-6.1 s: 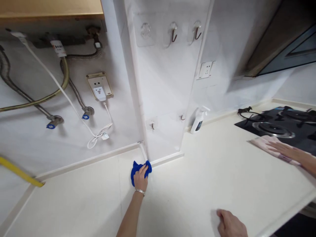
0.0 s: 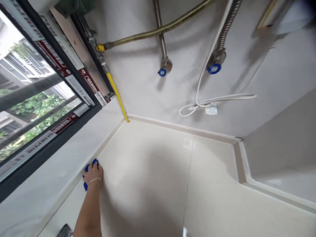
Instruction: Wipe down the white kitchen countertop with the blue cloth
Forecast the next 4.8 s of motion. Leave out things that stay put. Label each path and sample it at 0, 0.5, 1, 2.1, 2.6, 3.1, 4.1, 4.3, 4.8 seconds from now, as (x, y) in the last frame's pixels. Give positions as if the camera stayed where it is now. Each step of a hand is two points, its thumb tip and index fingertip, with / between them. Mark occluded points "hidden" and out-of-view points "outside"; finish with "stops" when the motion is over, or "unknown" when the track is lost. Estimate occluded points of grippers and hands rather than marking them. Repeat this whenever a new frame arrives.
blue cloth: (90, 172) (70, 212) (126, 192) outside outside outside outside outside outside
left hand: (99, 165)/(96, 162) (79, 199)/(76, 201) (133, 192)/(127, 183) outside outside (265, 232)/(254, 226) (234, 220)/(233, 211) (205, 189)/(199, 174) (197, 181)/(188, 165)

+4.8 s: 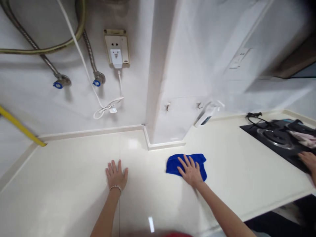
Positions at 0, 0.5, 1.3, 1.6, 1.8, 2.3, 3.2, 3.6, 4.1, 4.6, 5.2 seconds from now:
blue cloth: (186, 166) (157, 164) (216, 183) (200, 164) (183, 160) (169, 169) (179, 153) (161, 156) (156, 159) (151, 162) (140, 159)
right hand: (179, 167)/(179, 158) (149, 167)/(150, 156) (207, 182)/(209, 172) (194, 158)/(199, 153) (177, 153)/(182, 148) (163, 166)/(161, 161) (176, 144)/(179, 141) (157, 149)/(160, 144) (148, 159)/(147, 150) (143, 160)/(142, 151) (143, 159)/(144, 147)

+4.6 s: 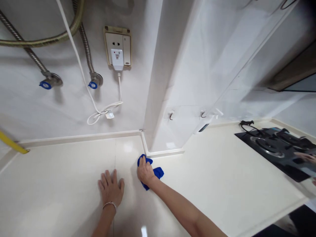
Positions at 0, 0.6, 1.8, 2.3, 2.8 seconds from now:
blue cloth: (149, 171) (138, 169) (138, 147) (136, 140) (139, 152)
left hand: (120, 180)/(114, 171) (120, 180)/(114, 171) (140, 149)/(139, 142) (138, 140)/(137, 135) (138, 156)/(141, 151)

